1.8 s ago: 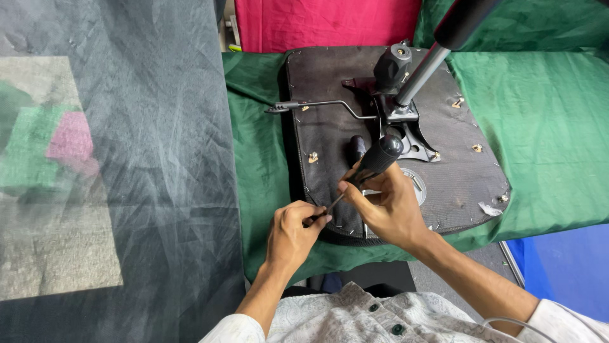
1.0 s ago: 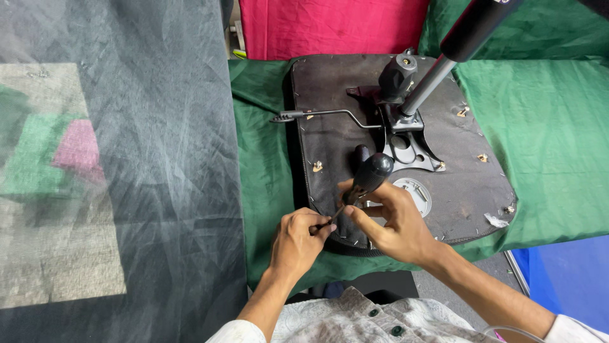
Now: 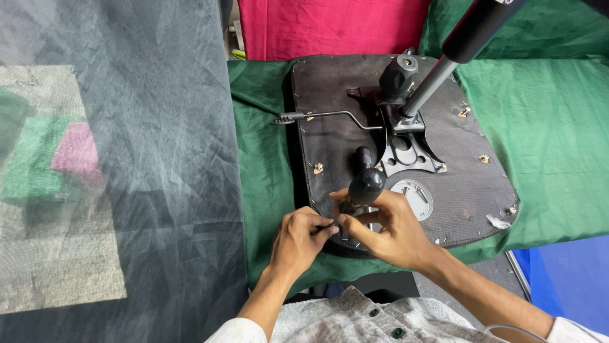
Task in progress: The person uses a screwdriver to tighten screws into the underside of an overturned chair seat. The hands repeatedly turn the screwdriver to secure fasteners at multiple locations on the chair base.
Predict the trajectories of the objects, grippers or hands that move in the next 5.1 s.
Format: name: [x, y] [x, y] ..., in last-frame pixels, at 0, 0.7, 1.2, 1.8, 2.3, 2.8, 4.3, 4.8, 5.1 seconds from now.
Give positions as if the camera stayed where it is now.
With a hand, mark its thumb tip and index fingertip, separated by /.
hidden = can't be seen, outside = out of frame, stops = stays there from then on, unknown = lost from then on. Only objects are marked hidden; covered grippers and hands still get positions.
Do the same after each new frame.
black-handled screwdriver: [362, 193] [358, 194] [362, 190] [359, 188] [362, 185] [355, 181] [432, 136] stops
left hand: [337, 227]/[331, 222] [332, 228]/[328, 225] [333, 230]/[329, 224] [337, 229]/[330, 224] [338, 228]/[329, 225] [337, 226]/[328, 223] [383, 182]/[373, 172] [381, 178]/[372, 174] [380, 178]/[369, 169]
right hand: [343, 219]/[334, 198] [335, 220]/[337, 206] [332, 215]/[344, 207] [338, 214]/[340, 204] [333, 211]/[343, 200] [339, 211]/[337, 197] [408, 150]/[425, 128] [401, 153]/[434, 120] [406, 153]/[427, 123]

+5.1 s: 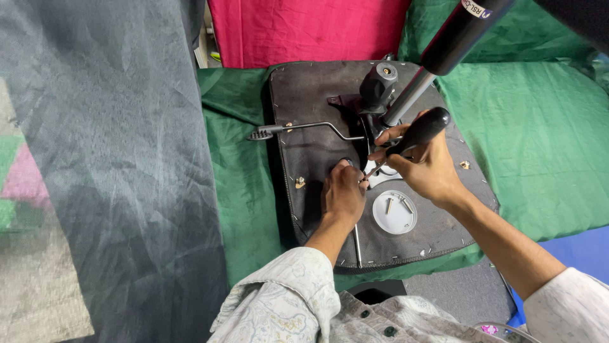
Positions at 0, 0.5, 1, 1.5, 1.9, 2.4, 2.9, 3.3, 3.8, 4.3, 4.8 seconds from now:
black-handled screwdriver: [411, 137] [409, 137] [407, 130] [412, 132] [414, 133] [404, 135] [409, 137] [407, 130] [402, 131] [405, 127] [397, 121]
right hand: [390, 157]/[409, 128] [386, 157]/[385, 148] [388, 148]/[383, 141] [382, 146]/[388, 142] [380, 146]/[390, 140] [382, 156]/[387, 146] [377, 150]/[392, 145] [382, 151]/[384, 140] [372, 149]/[386, 138] [380, 145]/[381, 136] [372, 144]/[379, 139]

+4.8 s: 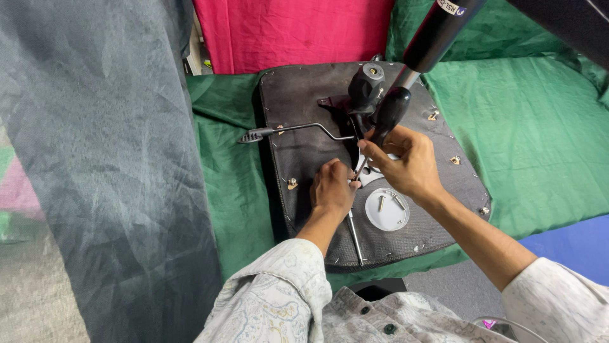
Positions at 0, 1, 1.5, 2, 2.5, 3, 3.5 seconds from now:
right hand: [362, 146]/[369, 140] [369, 148]/[373, 140] [359, 152]/[373, 141] [358, 148]/[379, 136] [372, 146]/[374, 138] [360, 147]/[375, 135] [364, 142]/[380, 132]

